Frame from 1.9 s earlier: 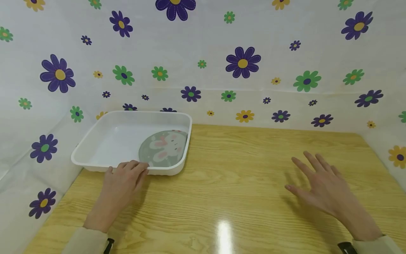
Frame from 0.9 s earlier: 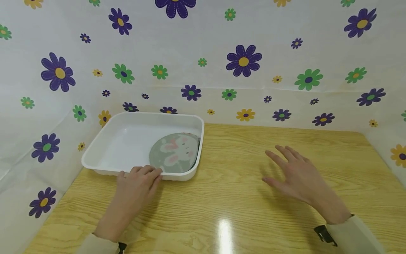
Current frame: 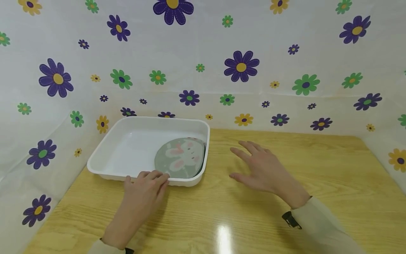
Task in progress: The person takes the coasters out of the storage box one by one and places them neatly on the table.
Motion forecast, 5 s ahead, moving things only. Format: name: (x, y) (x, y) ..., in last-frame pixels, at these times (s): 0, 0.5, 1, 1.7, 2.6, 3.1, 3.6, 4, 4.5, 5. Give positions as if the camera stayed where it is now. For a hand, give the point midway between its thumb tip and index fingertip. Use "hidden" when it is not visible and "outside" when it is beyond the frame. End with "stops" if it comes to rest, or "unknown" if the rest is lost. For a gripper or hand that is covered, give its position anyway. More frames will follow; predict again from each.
green bunny coaster: (180, 158) (180, 158) (180, 158) (180, 158) (181, 156) (180, 154) (178, 152) (179, 150) (184, 148) (185, 148)
left hand: (165, 175) (165, 175) (166, 173) (155, 174) (147, 173) stops
right hand: (223, 159) (197, 152) (182, 146) (180, 148) (184, 134) (174, 142) (178, 135) (186, 130) (192, 131) (194, 133)

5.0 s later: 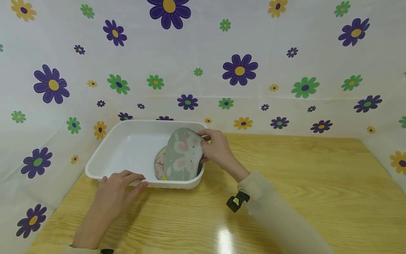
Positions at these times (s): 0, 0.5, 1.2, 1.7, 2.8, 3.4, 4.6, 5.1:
green bunny coaster: (184, 154) (185, 153) (190, 148) (194, 146) (205, 143) (210, 143) (224, 143) (226, 143)
right hand: (193, 137) (194, 137) (200, 135) (208, 135) (219, 132) (225, 133) (240, 135) (243, 136)

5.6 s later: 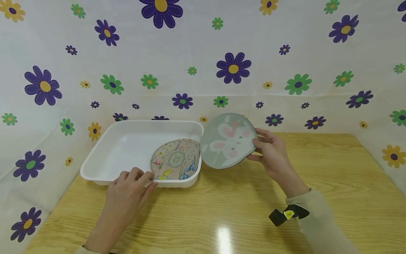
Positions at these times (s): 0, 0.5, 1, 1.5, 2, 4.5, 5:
green bunny coaster: (228, 140) (242, 143) (260, 147) (279, 148) (287, 146) (331, 143) (330, 144)
right hand: (244, 134) (253, 131) (265, 131) (274, 135) (291, 131) (339, 147) unknown

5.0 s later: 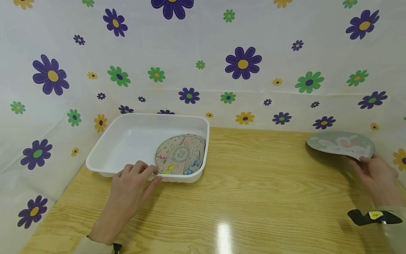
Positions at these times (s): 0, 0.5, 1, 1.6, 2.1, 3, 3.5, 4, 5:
green bunny coaster: (339, 146) (339, 147) (336, 150) (335, 152) stops

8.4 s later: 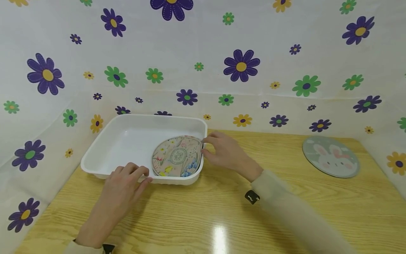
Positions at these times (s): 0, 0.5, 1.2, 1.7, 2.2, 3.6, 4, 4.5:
right hand: (196, 146) (187, 144) (177, 145) (177, 145) (176, 137) (175, 144) (176, 140) (180, 135)

